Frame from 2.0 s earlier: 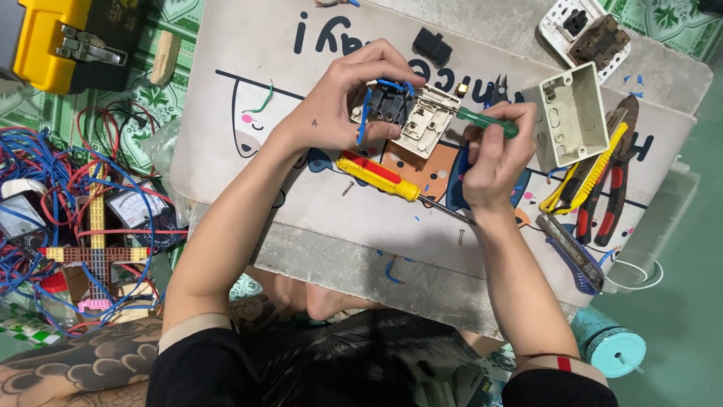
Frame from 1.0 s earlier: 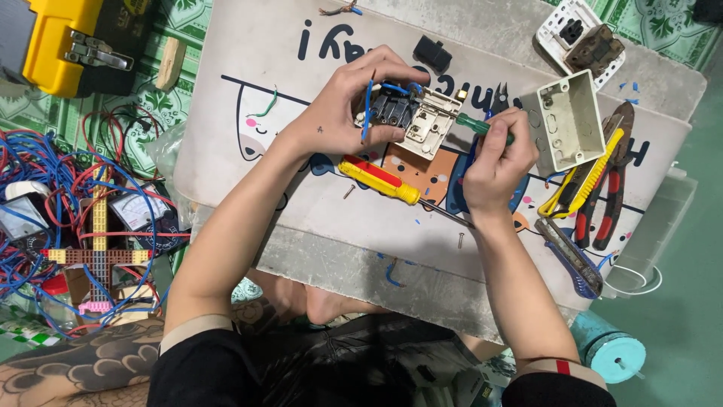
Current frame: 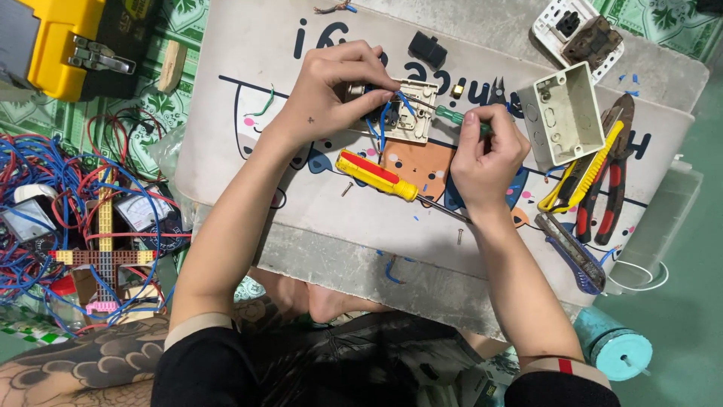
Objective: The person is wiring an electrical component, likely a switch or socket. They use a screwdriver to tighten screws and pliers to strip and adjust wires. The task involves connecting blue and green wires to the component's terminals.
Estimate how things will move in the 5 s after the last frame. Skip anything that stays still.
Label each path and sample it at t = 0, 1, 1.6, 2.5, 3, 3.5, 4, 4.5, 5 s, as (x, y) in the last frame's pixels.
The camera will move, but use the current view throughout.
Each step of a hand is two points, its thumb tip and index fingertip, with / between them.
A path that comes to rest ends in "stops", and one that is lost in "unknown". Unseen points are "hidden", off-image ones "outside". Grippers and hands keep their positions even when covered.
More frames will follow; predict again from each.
right hand: (471, 115)/(466, 125) (466, 116)/(461, 106) (458, 118)/(454, 108) (447, 119)/(443, 109) (449, 120)/(445, 112) (448, 119)/(443, 109) (447, 120)/(443, 112) (448, 118)/(442, 110) (442, 122)/(442, 112)

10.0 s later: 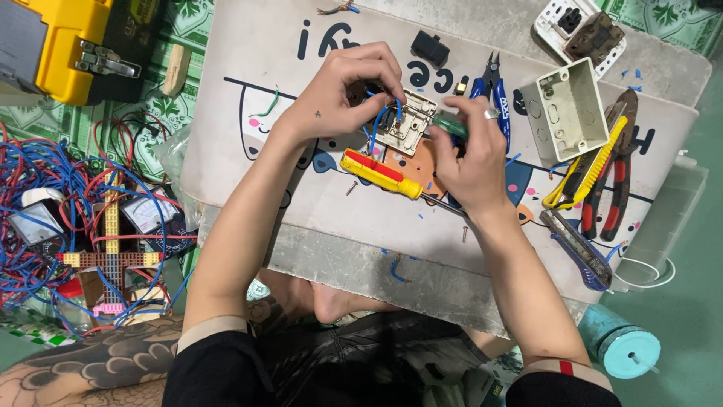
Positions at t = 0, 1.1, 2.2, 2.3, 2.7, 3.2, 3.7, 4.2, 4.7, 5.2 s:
green-handled screwdriver: (444, 123) (445, 120) (445, 122) (444, 121) (442, 121) (439, 123) (440, 123) (441, 129) (452, 125) (470, 112)
left hand: (382, 99)/(397, 104) (380, 99)/(396, 103) (382, 99)/(398, 104) (382, 99)/(398, 103) (383, 102)/(397, 107) (383, 104)/(397, 109) (384, 99)/(399, 103) (386, 102)/(401, 104) (391, 94)/(407, 88) (371, 145)/(380, 122)
right hand: (440, 123)/(443, 110) (439, 121)/(447, 112) (435, 129)/(447, 113) (442, 125)/(446, 116) (441, 123)/(441, 117) (440, 126)/(440, 123) (438, 128)/(439, 119) (438, 134)/(437, 131) (445, 125)/(448, 127) (459, 111)/(462, 118)

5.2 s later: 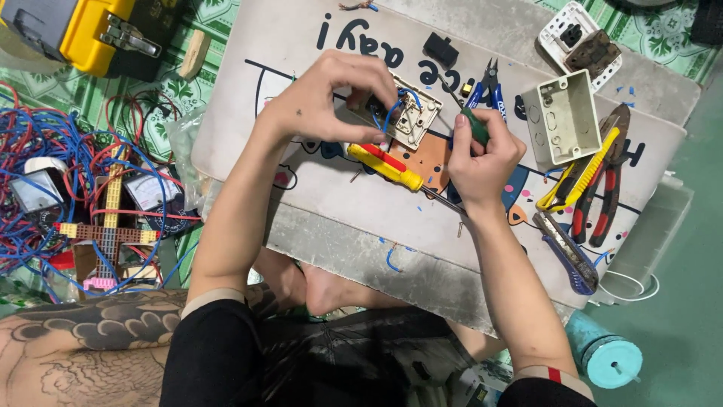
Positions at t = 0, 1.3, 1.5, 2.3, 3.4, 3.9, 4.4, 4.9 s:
white socket plate with blue wires: (399, 110) (413, 102) (411, 102) (408, 106) stops
green-handled screwdriver: (470, 118) (453, 96) stops
short blue wire piece: (511, 159) (511, 159) (511, 159) (511, 159) (470, 129) (455, 131) (457, 136) (454, 125)
left hand: (377, 138)/(388, 116) (411, 124)/(413, 117) (417, 130)/(415, 122) (427, 122)/(425, 121) (421, 140)/(415, 111) (424, 135)/(415, 118) (428, 133)/(413, 118) (431, 128)/(428, 114)
right hand: (461, 115)/(463, 122) (432, 134)/(436, 125) (432, 133)/(433, 130) (433, 129)/(435, 131) (447, 133)/(446, 127) (430, 128)/(436, 123) (432, 129)/(442, 124) (442, 122)/(446, 116)

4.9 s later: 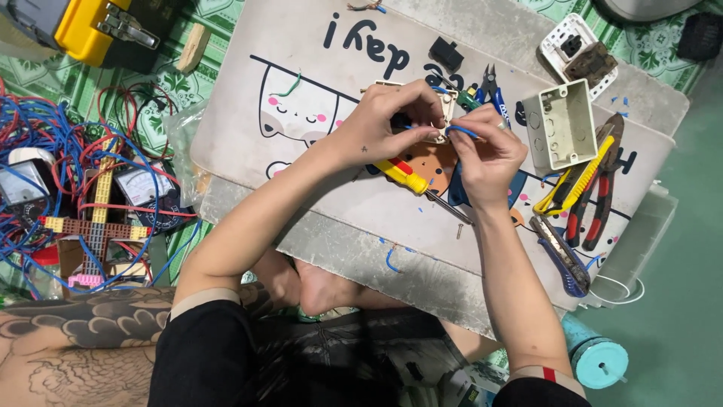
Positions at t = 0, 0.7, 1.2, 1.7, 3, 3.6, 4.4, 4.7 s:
white socket plate with blue wires: (415, 112) (416, 111) (389, 82) stops
blue-handled wire cutters: (488, 97) (488, 97) (488, 103) (488, 103) (445, 129) stops
short blue wire piece: (461, 130) (449, 92) (415, 53) (411, 51) stops
left hand: (440, 132)/(439, 118) (431, 115)/(445, 96) (409, 74)/(413, 57) (415, 75)/(415, 59) (415, 85)/(422, 72) (415, 86)/(420, 77) stops
right hand: (448, 126)/(452, 121) (478, 129)/(478, 125) (460, 130)/(502, 100) (457, 129)/(507, 94) (435, 134)/(450, 103) stops

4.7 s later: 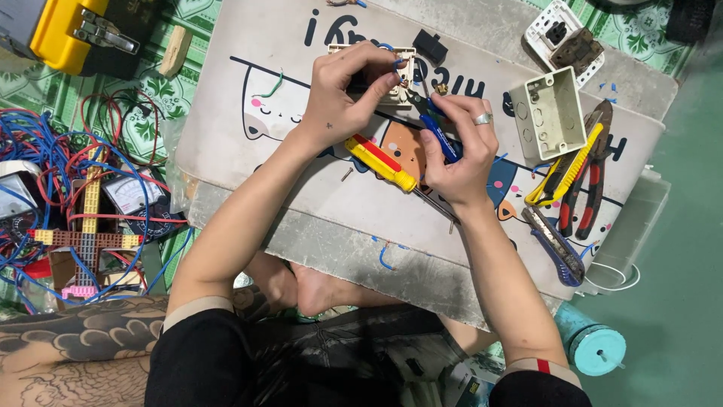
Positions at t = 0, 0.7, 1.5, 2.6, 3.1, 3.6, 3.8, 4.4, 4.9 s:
blue-handled wire cutters: (432, 122) (433, 123) (435, 123) (442, 133) (455, 107) (434, 124) stops
short blue wire piece: (386, 47) (386, 49) (387, 49) (400, 73) (395, 56) (397, 64) (398, 65) stops
left hand: (397, 80)/(402, 72) (397, 81)/(404, 72) (394, 82)/(403, 76) (399, 97)/(398, 88) (396, 84)/(394, 75) (397, 86)/(397, 76) (398, 88)/(396, 79) stops
right hand: (423, 129)/(432, 100) (426, 130)/(431, 100) (428, 129)/(430, 101) (454, 117)/(424, 129) (470, 114)/(460, 99) (425, 125)/(435, 92) (425, 123)/(437, 90) (424, 121)/(434, 93) (424, 121)/(431, 93)

